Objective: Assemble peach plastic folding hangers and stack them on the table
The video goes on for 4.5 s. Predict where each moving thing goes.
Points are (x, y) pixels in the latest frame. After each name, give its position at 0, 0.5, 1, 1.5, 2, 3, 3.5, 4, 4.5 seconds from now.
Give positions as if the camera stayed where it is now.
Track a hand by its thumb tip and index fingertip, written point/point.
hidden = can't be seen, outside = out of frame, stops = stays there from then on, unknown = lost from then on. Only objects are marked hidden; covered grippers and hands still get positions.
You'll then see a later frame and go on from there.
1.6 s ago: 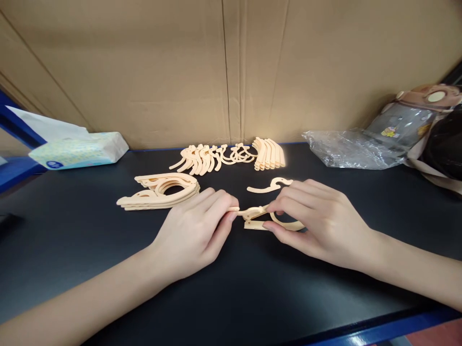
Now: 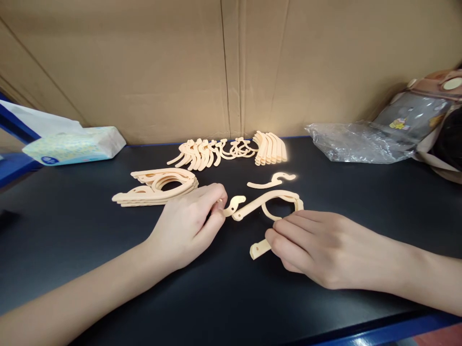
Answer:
peach plastic folding hanger body: (279, 210) (289, 197) (285, 196) (283, 192) (282, 191) (281, 193) (280, 194) (279, 200) (280, 201)
small peach plastic hook piece: (231, 208) (226, 204) (237, 210) (240, 214) (242, 218) (240, 224) (240, 228) (241, 233) (243, 234)
left hand: (217, 203)/(216, 216) (231, 204)/(215, 218) (240, 216)/(227, 227) (240, 218)/(234, 230) (244, 224)/(232, 236) (255, 230)/(230, 234) (250, 231)/(226, 235) stops
right hand: (276, 247)/(275, 242) (276, 228)/(274, 229) (269, 226)/(269, 220) (268, 224)/(263, 217) (266, 227)/(261, 220) (265, 230)/(256, 220) (266, 231)/(256, 224) (265, 235)/(258, 235) (267, 234)/(261, 238)

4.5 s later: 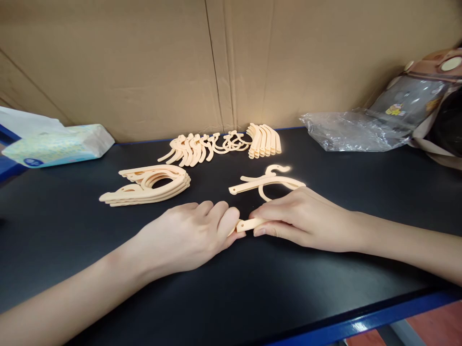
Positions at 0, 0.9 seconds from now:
left hand: (238, 226)/(216, 232) (247, 237)/(226, 238)

